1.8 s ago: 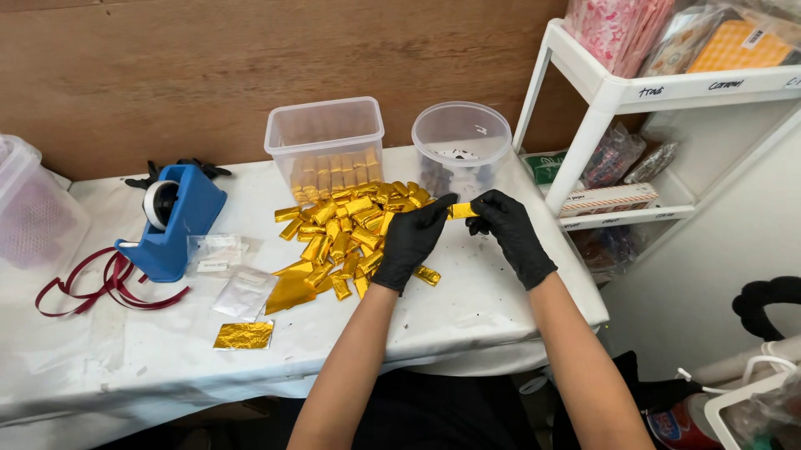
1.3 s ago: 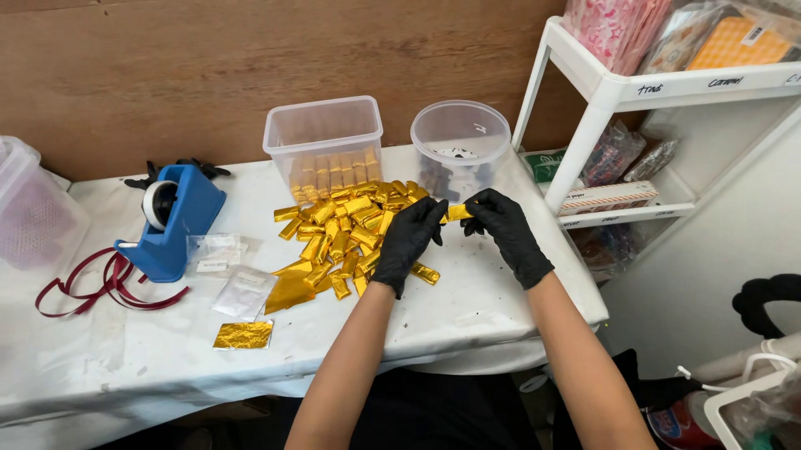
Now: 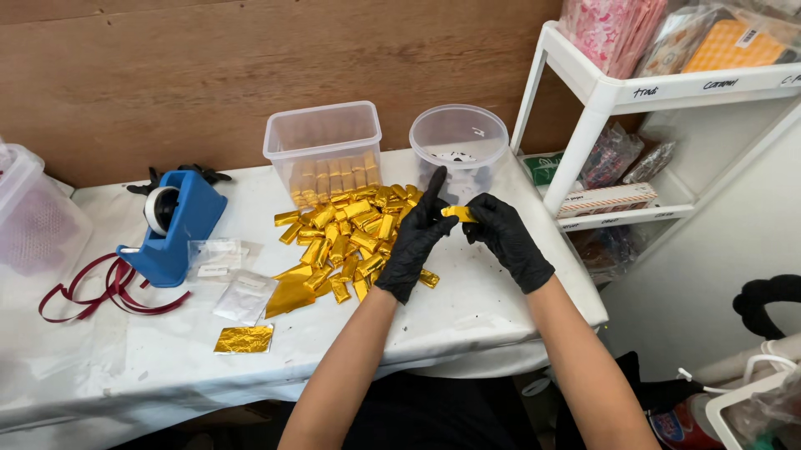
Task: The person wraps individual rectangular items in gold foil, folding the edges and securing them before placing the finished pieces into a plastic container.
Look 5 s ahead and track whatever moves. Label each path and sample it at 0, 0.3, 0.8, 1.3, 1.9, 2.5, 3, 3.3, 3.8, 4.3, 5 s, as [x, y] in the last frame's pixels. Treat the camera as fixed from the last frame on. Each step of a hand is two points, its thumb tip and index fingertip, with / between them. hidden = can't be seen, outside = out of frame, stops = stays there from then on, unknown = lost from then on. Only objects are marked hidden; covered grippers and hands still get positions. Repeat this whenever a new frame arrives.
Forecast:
gold foil-wrapped bar: [458, 214] [458, 212] [454, 213] [450, 212] [450, 213] [460, 206] [476, 187] [492, 196] [497, 197] [469, 196] hidden
left hand: [460, 216]/[443, 181] [463, 197]/[466, 186] [462, 192]/[470, 196] [437, 199]/[442, 180] [450, 202]/[436, 184] [469, 204]/[448, 168] [458, 181]/[440, 153] [465, 187]/[473, 181] [490, 193]/[478, 171] [476, 189]/[432, 163] [474, 223]/[451, 196]
right hand: [472, 207]/[468, 208] [469, 211]/[467, 210] [462, 210]/[460, 207] [456, 210]/[460, 209] [449, 210]/[449, 206] [460, 204]/[462, 200] [482, 191]/[486, 178] [496, 204]/[502, 187] [513, 203]/[516, 186] [475, 199]/[482, 183] [384, 206]/[386, 195]

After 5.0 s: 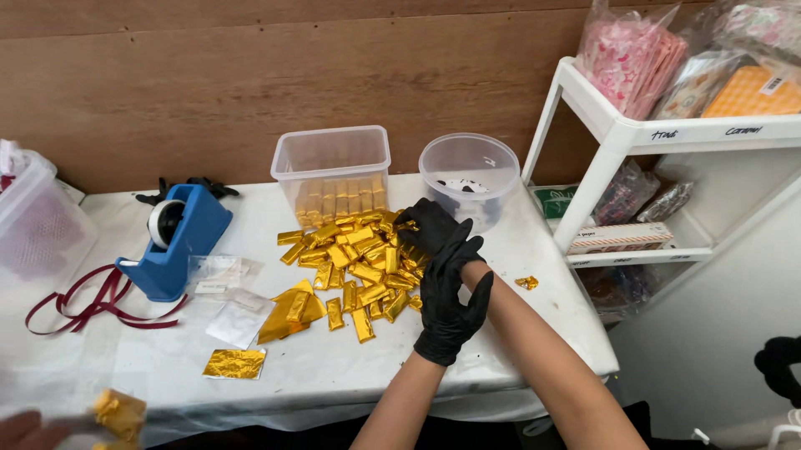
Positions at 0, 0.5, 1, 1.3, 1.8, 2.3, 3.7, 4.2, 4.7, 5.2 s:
gold and silver foil sheet: [290, 312] [290, 312] [290, 312] [290, 312] [290, 312] [290, 312] [290, 312] [378, 270] [497, 255] [503, 247]
left hand: [492, 261]/[470, 231] [467, 286]/[468, 262] [187, 319]/[212, 322] [300, 256]/[313, 252] [318, 267]/[330, 255] [293, 230]/[307, 236] [287, 300]/[284, 275] [354, 254]/[329, 219] [504, 244]/[476, 235] [519, 236]/[505, 230]
right hand: [397, 231]/[399, 220] [347, 260]/[345, 247] [297, 330]/[290, 315] [317, 324]/[314, 301] [458, 288]/[454, 274] [463, 287]/[460, 278] [350, 299]/[343, 268] [390, 271]/[396, 257] [510, 255]/[517, 247] [519, 148]/[526, 134]

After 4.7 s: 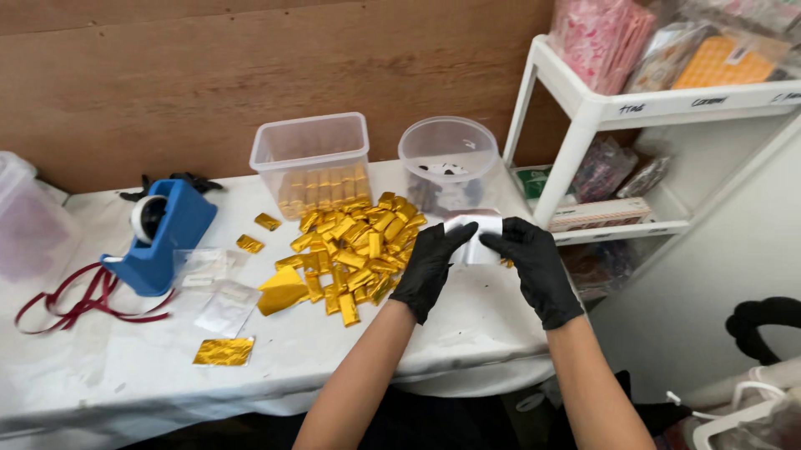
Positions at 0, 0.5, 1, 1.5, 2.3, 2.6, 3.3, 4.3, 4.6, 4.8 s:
gold and silver foil sheet: [474, 239] [478, 231] [462, 224] [495, 239] [530, 243] [512, 255] [472, 262] [466, 258] [467, 258] [454, 253]
creased silver foil sheet: hidden hidden hidden [497, 255] [465, 300] [458, 306] stops
gold foil-wrapped bar: [267, 221] [267, 221] [267, 221] [267, 221] [267, 221] [267, 221] [267, 221] [312, 341] [310, 343] [354, 276]
left hand: [477, 227]/[452, 220] [490, 219]/[479, 213] [462, 212]/[459, 207] [490, 242]/[475, 238] [459, 296]/[447, 275] [447, 301]/[432, 267] [416, 260]/[435, 242] [207, 301]/[220, 301] [258, 255]/[267, 256] [273, 248]/[271, 252]
right hand: [486, 238]/[494, 230] [489, 132]/[495, 118] [483, 175]/[479, 174] [510, 223]/[514, 214] [555, 231]/[557, 216] [530, 237]/[527, 220] [471, 236]/[477, 220] [315, 359]/[304, 322] [315, 357]/[307, 332] [357, 274]/[362, 246]

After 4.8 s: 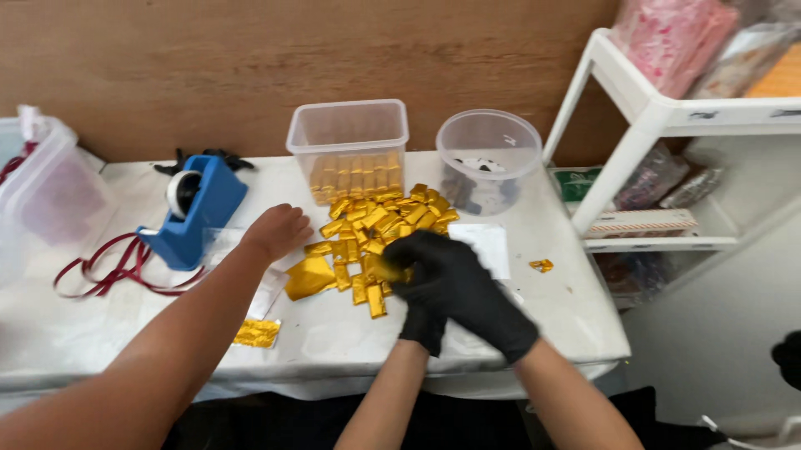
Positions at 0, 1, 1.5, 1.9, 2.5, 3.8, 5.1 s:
gold and silver foil sheet: [481, 250] [487, 250] [483, 250] [478, 247] [482, 254] [484, 268] [482, 268]
gold foil-wrapped bar: [386, 267] hidden hidden [541, 244] stops
left hand: [300, 231]/[298, 235] [296, 221]/[296, 225] [192, 258]/[216, 229] [470, 243]/[462, 243] [496, 241]/[469, 254] [474, 255]/[476, 258] [471, 256]/[473, 255]
right hand: [390, 266]/[397, 238] [505, 223]/[500, 219] [504, 224]/[506, 222] [486, 257]/[497, 247] [493, 258]/[499, 249] [447, 163]/[457, 173] [448, 160]/[460, 157]

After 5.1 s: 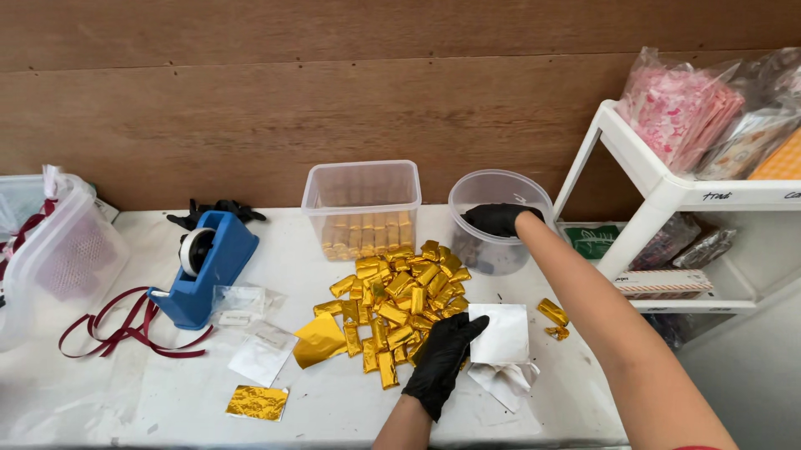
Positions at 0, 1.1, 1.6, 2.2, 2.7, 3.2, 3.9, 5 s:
gold and silver foil sheet: [498, 333] [503, 331] [532, 330] [523, 333] [526, 333] [529, 333] [539, 333] [534, 343]
dark chocolate bar: hidden [503, 193] [560, 277] [543, 328] [532, 333] stops
left hand: [487, 320]/[489, 318] [492, 317]/[485, 323] [534, 314]/[523, 313] [524, 309]/[515, 316] [529, 306]/[519, 319] [548, 331]/[531, 323] [557, 338]/[543, 333] [545, 337]/[537, 323]
right hand: [461, 218]/[472, 212] [503, 191]/[497, 175] [577, 277]/[570, 268] [548, 345]/[554, 326] [543, 351]/[550, 322] [552, 339]/[571, 290] [544, 333]/[555, 326] [553, 334]/[554, 323]

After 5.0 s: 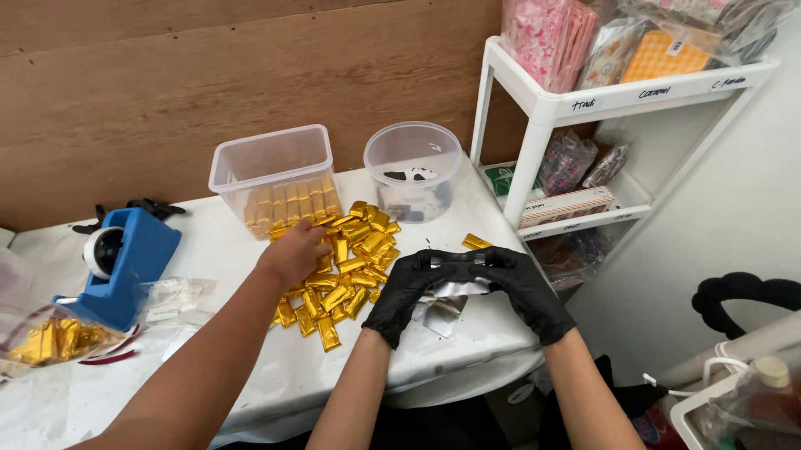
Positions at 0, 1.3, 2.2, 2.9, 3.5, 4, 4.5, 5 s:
gold and silver foil sheet: [456, 278] [447, 266] [436, 262] [427, 256] [429, 254] [429, 250] [432, 248] [446, 246]
left hand: [461, 269]/[455, 259] [444, 267]/[438, 254] [434, 248]/[423, 253] [425, 252]/[409, 249] [432, 253]/[420, 239] [432, 259]/[423, 241] [425, 258]/[420, 239] [448, 269]/[443, 241]
right hand: [472, 266]/[474, 258] [455, 268]/[451, 254] [449, 258]/[448, 246] [482, 238]/[474, 230] [437, 255]/[438, 236] [431, 259]/[438, 224] [437, 254]/[440, 231] [457, 249]/[455, 231]

